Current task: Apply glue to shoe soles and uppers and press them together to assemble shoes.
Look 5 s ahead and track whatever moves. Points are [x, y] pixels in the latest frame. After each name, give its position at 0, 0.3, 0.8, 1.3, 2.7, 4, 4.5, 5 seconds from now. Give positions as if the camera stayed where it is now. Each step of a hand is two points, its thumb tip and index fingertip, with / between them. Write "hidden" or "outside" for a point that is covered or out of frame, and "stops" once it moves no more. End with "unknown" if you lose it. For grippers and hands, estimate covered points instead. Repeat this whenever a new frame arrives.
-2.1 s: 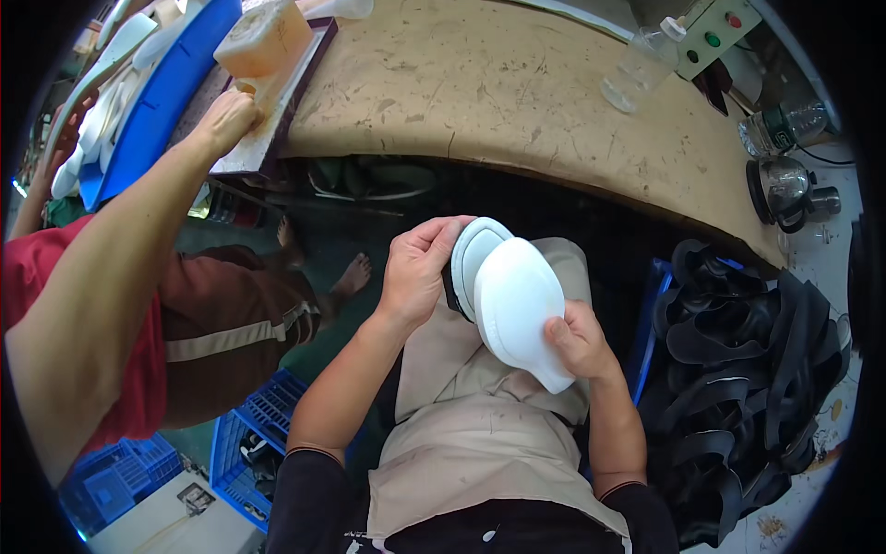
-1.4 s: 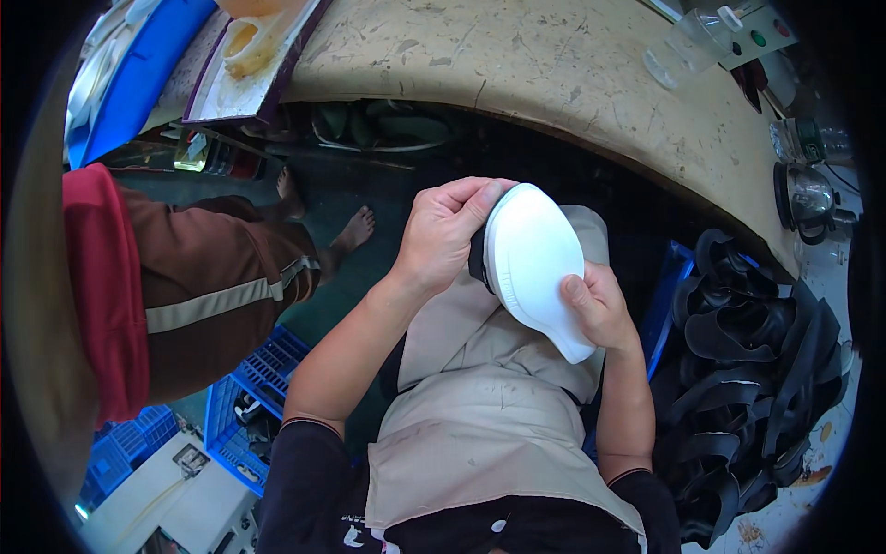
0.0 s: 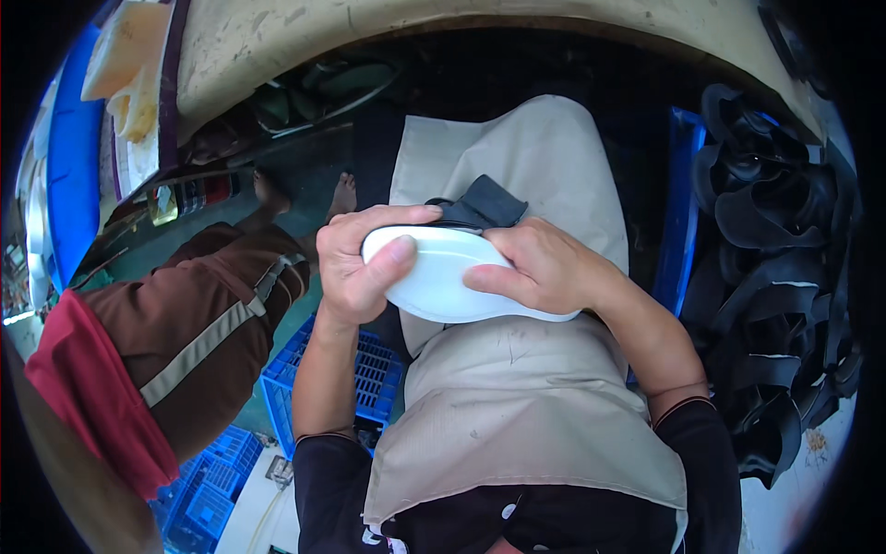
white wedge shoe sole: [450, 277] [470, 198] [502, 222] [489, 222] [477, 223] [459, 221] [471, 235] [462, 206]
black sandal upper: [478, 211] [392, 95] [421, 228] [437, 238] [418, 248] [411, 234] [430, 261] [404, 230]
left hand: [405, 257]/[428, 217] [317, 278]/[332, 218] [355, 178]/[388, 149] [371, 154]/[419, 143] [364, 151]/[417, 135] [436, 257]/[444, 249] [448, 333]/[447, 242] [421, 301]/[371, 205]
right hand: [462, 289]/[494, 281] [631, 193]/[522, 152] [519, 242]/[481, 186] [498, 261]/[482, 198] [499, 287]/[476, 171] [462, 285]/[449, 204] [470, 308]/[459, 218] [437, 281]/[461, 180]

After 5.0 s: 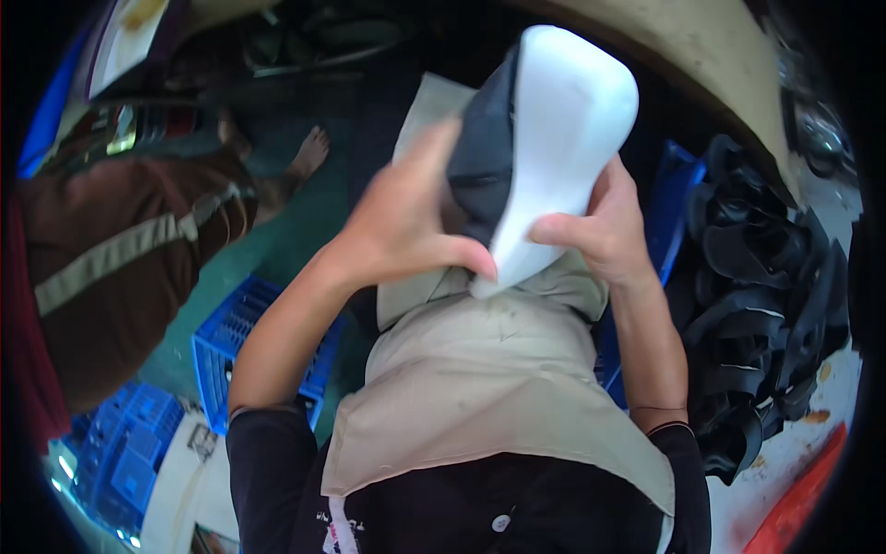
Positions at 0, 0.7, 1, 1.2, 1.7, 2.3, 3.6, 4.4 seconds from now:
white wedge shoe sole: [561, 152] [491, 124] [474, 133] [466, 135] [459, 137] [419, 141] outside [365, 5]
black sandal upper: [483, 159] [559, 143] [541, 152] [533, 156] [524, 164] [480, 169] [499, 112] [350, 154]
left hand: [485, 249]/[448, 120] [502, 124]/[486, 111] [488, 139]/[472, 125] [482, 147]/[460, 130] [474, 143]/[462, 129] [430, 140]/[431, 126] [485, 107]/outside [367, 165]/[313, 32]
right hand: [525, 227]/[548, 128] [552, 157]/[539, 133] [531, 175]/[525, 156] [522, 172]/[520, 156] [508, 174]/[511, 150] [469, 244]/[477, 199] unknown

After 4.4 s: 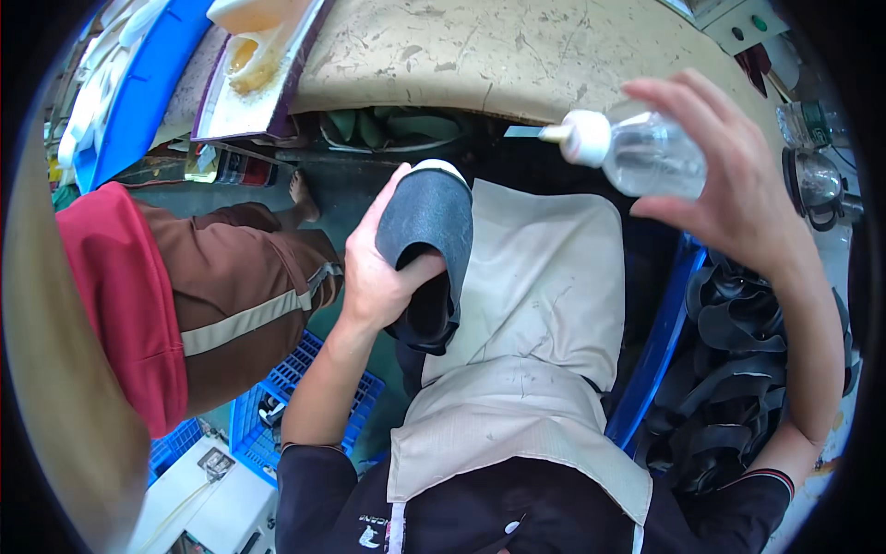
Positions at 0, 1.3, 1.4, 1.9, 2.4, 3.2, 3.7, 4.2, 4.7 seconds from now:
white wedge shoe sole: [438, 168] [438, 204] [442, 204] [443, 216] [443, 197] [488, 177] [515, 165] [501, 191] [541, 226]
black sandal upper: [426, 256] [438, 270] [440, 271] [442, 278] [434, 261] [488, 244] [521, 234] [505, 258] [532, 281]
clear needle-tip squeeze bottle: [640, 152] [603, 212] [598, 212] [596, 200] [602, 209] [692, 50] [677, 60] stops
left hand: [435, 263]/[408, 178] [445, 274]/[422, 192] [446, 274]/[424, 193] [449, 289]/[430, 207] [449, 282]/[429, 200] unknown
right hand: [646, 187]/[634, 84] [619, 235]/[555, 179] [612, 234]/[549, 180] [610, 226]/[553, 168] [618, 230]/[563, 176] [720, 31]/[739, 20] [543, 232]/[550, 169] [544, 236]/[524, 198] [559, 253]/[561, 235]

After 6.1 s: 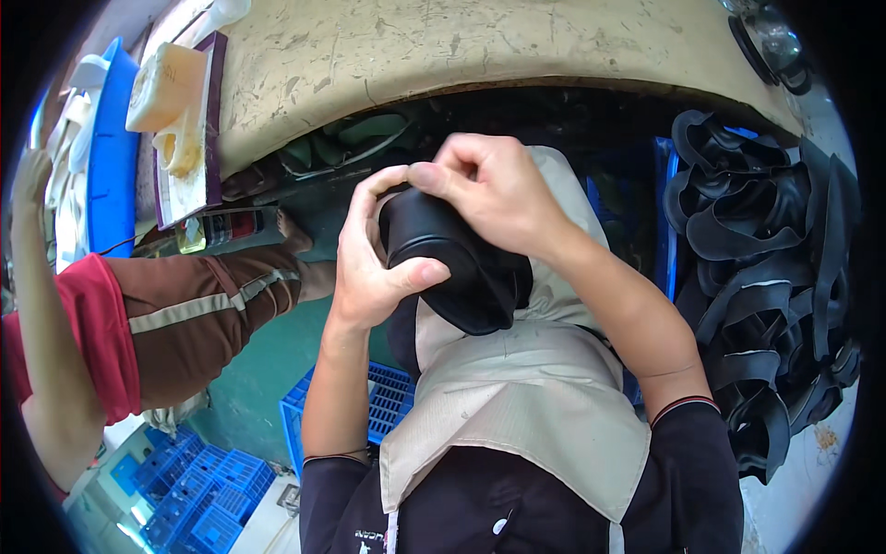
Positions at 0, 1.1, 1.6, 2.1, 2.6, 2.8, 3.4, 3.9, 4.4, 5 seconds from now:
white wedge shoe sole: hidden hidden hidden hidden [369, 182] [379, 193] [364, 225] hidden hidden hidden
black sandal upper: [457, 263] [430, 292] [416, 311] [379, 280] [395, 265] [401, 274] [395, 298] [413, 296] stops
left hand: [439, 255]/[415, 189] [400, 260]/[398, 264] [379, 258]/[383, 284] [327, 288]/[300, 252] [374, 263]/[346, 215] [367, 236]/[349, 196] [352, 243]/[341, 226] [346, 234]/[366, 224] [368, 232]/[405, 225] [323, 258]/[372, 237]
right hand: [421, 187]/[431, 184] [444, 346]/[416, 256] [435, 338]/[399, 278] [423, 297]/[412, 188] [387, 259]/[368, 195] [396, 242]/[370, 191] [382, 234]/[399, 217] [382, 199]/[390, 219] [362, 209]/[413, 225] [386, 225]/[422, 249]

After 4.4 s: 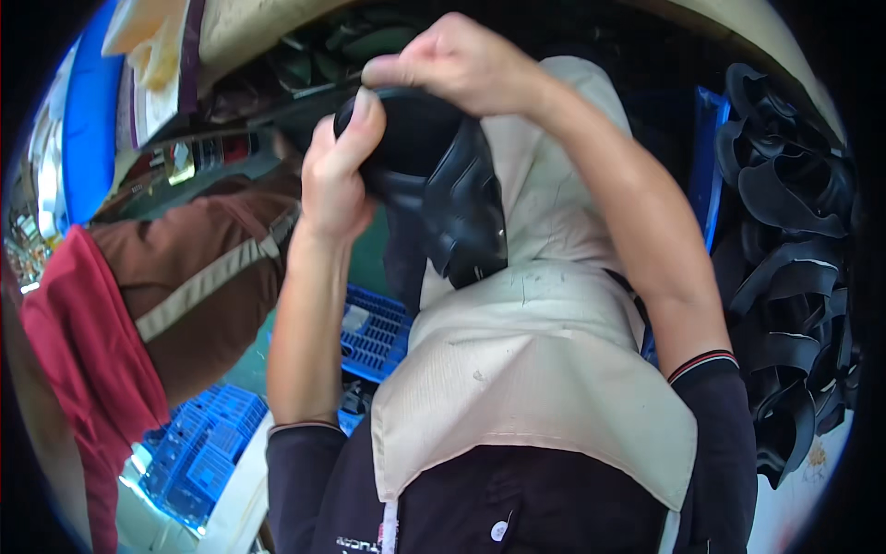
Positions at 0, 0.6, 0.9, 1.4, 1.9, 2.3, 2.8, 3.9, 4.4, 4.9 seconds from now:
black sandal upper: [443, 187] [433, 195] [426, 195] [408, 186] [357, 218] [354, 233] [342, 274] [441, 316] [571, 415] [577, 389]
left hand: [375, 99]/[427, 105] [311, 146]/[380, 126] [297, 166]/[363, 137] [285, 172]/[349, 135] [277, 168]/[327, 157] [275, 201]/[315, 179] [256, 273]/[295, 246] [260, 315]/[422, 195] [460, 355]/[548, 212] [528, 335]/[531, 328]
right hand: [370, 75]/[439, 105] [400, 109]/[446, 146] [401, 117]/[442, 153] [396, 113]/[412, 148] [422, 272]/[437, 260] [432, 273]/[442, 252] [362, 262]/[404, 248] [482, 372]/[305, 156] [627, 466]/[542, 347] [629, 390]/[592, 323]

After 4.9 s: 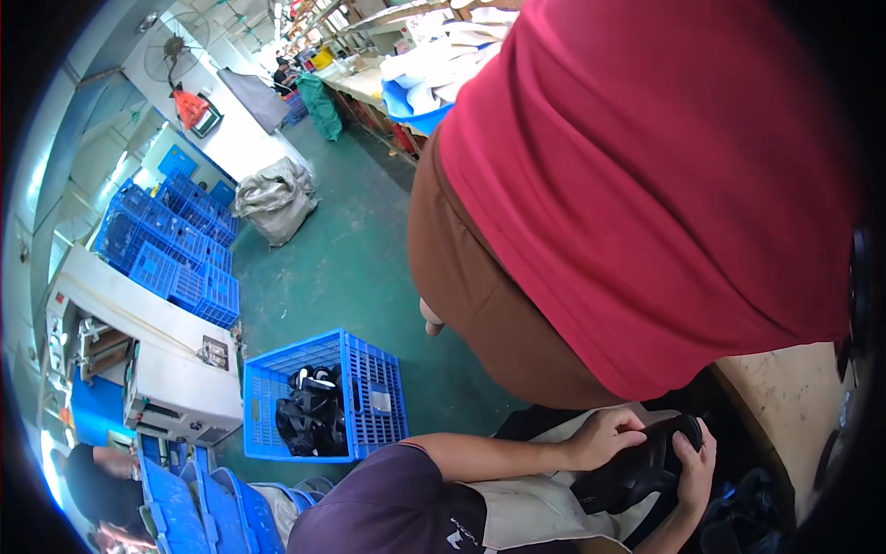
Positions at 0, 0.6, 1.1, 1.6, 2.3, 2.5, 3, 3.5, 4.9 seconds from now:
black sandal upper: [644, 464] [650, 436] [649, 429] [633, 413] [629, 416] [630, 419] [632, 421] [636, 430] [622, 382]
left hand: [636, 441]/[637, 441] [651, 403]/[658, 401] [668, 375]/[659, 386] [662, 357]/[642, 377] [646, 369]/[648, 383] [639, 378]/[639, 392] [636, 387]/[632, 402] [629, 395]/[627, 403] [607, 337]/[613, 345]
right hand: [678, 442]/[674, 426] [674, 419]/[672, 417] [664, 405]/[664, 406] [650, 392]/[647, 392] [654, 384]/[646, 384] [656, 391]/[648, 388] [660, 394]/[651, 389] [674, 413]/[666, 403] [611, 400]/[619, 400]

